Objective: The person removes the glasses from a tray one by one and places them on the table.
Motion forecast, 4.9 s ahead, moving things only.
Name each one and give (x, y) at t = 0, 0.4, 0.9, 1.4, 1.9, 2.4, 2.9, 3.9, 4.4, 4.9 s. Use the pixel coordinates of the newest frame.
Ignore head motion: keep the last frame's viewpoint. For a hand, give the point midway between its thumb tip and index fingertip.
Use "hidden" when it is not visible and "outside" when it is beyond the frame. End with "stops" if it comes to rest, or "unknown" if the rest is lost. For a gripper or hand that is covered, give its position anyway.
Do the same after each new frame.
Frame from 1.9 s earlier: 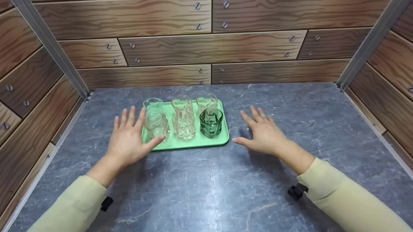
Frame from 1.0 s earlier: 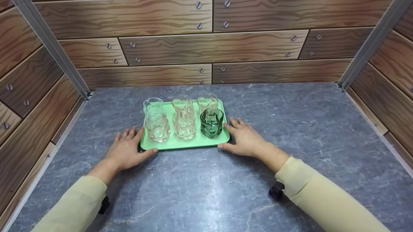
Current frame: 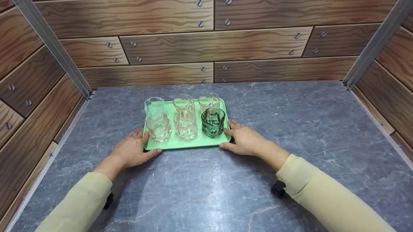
light green plastic tray: (187, 124) (189, 127) (193, 133) (197, 138) (200, 143) (204, 146) (206, 149) stops
dark smoky glass: (213, 122) (215, 125) (221, 132) (225, 139) (230, 143) (233, 148) (236, 150) stops
pink tinted glass: (209, 104) (212, 107) (218, 113) (223, 118) (227, 122) (230, 125) (232, 127) stops
clear faceted glass: (186, 125) (187, 128) (192, 134) (196, 140) (200, 145) (202, 148) (205, 152) stops
left hand: (162, 143) (164, 145) (167, 150) (170, 156) (172, 161) (174, 165) (175, 167) (171, 161) stops
right hand: (227, 139) (231, 143) (237, 152) (242, 160) (246, 166) (250, 171) (253, 174) unknown

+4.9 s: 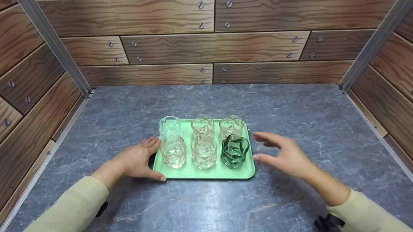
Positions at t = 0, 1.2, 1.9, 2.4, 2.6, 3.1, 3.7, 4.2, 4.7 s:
dark smoky glass: (234, 151) (234, 151) (235, 151) (234, 151) (235, 152) (237, 151) (260, 125) (270, 102) (267, 100)
right hand: (258, 148) (239, 150) (238, 150) (238, 150) (238, 151) (240, 149) (264, 124) (275, 99) (271, 97)

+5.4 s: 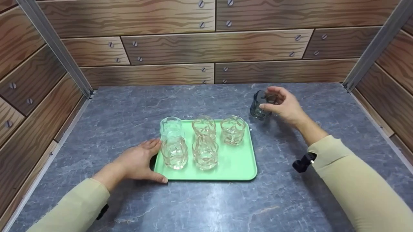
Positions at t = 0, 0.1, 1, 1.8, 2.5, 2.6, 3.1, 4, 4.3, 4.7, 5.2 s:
right hand: (268, 102) (268, 102) (267, 104) (269, 103) (272, 94) (269, 95) (254, 106) (239, 126) (238, 128) stops

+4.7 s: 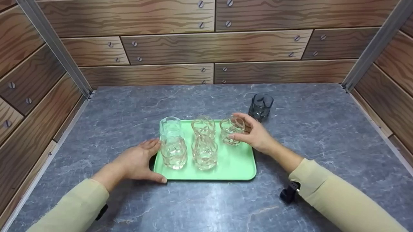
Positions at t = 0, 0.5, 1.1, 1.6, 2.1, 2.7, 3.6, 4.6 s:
pink tinted glass: (232, 130) (232, 130) (233, 130) (240, 121) (256, 112) (278, 102) (297, 98) (292, 109)
right hand: (237, 128) (236, 129) (237, 129) (246, 120) (260, 111) (283, 99) (300, 95) (297, 105)

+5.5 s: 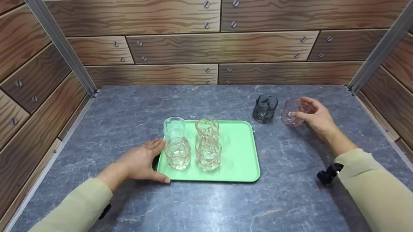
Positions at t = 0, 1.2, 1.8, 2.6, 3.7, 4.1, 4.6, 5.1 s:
clear faceted glass: (208, 154) (208, 154) (208, 154) (208, 154) (207, 156) (207, 156) (209, 158) (223, 147)
right hand: (300, 109) (296, 100) (251, 118) (222, 143) (211, 153) (209, 154) (211, 154) (225, 144)

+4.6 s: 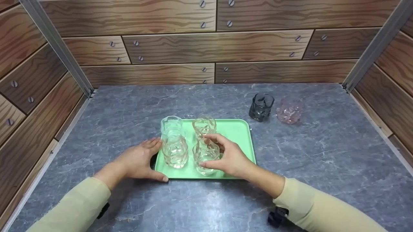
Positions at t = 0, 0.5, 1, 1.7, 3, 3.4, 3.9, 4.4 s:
clear faceted glass: (206, 156) (221, 145) (246, 131) (266, 122) (267, 126) stops
right hand: (208, 152) (222, 142) (248, 128) (269, 119) (270, 122) stops

